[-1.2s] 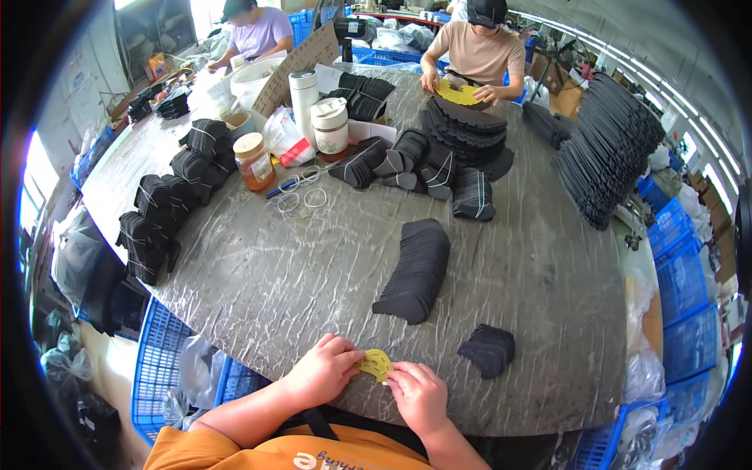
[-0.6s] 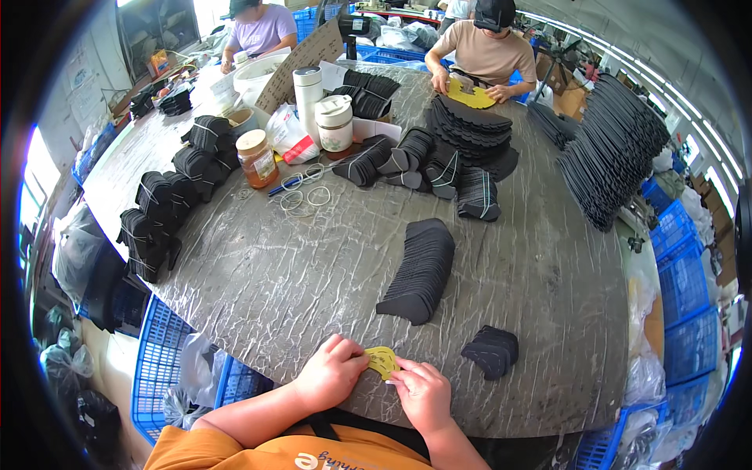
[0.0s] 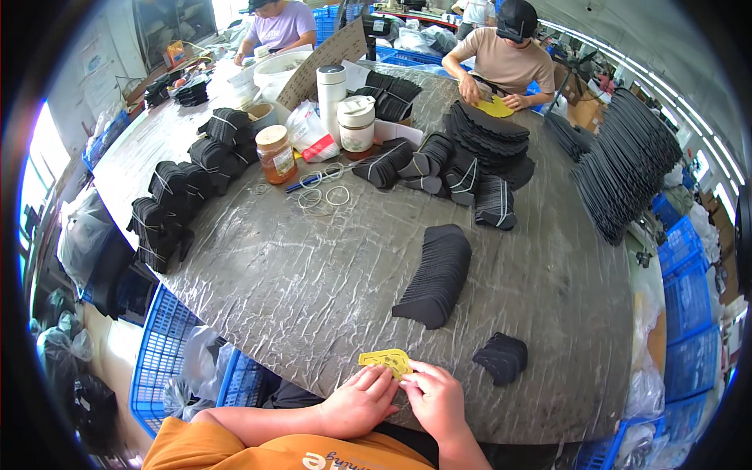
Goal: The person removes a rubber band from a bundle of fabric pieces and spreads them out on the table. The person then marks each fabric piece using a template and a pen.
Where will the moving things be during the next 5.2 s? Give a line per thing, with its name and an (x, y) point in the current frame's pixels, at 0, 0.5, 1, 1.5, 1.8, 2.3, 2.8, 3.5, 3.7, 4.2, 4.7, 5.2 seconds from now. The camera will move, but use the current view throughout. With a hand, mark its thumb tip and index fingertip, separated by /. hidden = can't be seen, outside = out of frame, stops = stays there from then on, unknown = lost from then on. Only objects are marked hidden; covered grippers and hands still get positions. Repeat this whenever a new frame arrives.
white marking pen: (405, 383) (403, 365) (400, 367) (400, 368) (404, 369) (406, 369) (392, 362) (420, 354) (425, 355) (430, 372) (419, 382) (426, 363)
left hand: (394, 411)/(396, 382) (399, 413)/(400, 382) (398, 414)/(401, 382) (397, 411)/(400, 386) (396, 412)/(399, 382) (394, 410)/(399, 382) (399, 411)/(400, 392) (398, 412)/(400, 384) (398, 411)/(400, 383) (397, 412)/(401, 384) (395, 405)/(399, 379) (378, 370)/(372, 358)
right hand: (408, 382)/(410, 378) (398, 362)/(401, 360) (397, 364)/(401, 362) (398, 368)/(403, 365) (405, 369)/(408, 366) (403, 369)/(408, 366) (385, 362)/(388, 359) (416, 351)/(421, 351) (421, 352)/(425, 352) (427, 371)/(432, 368) (415, 381)/(421, 378) (420, 368)/(417, 355)

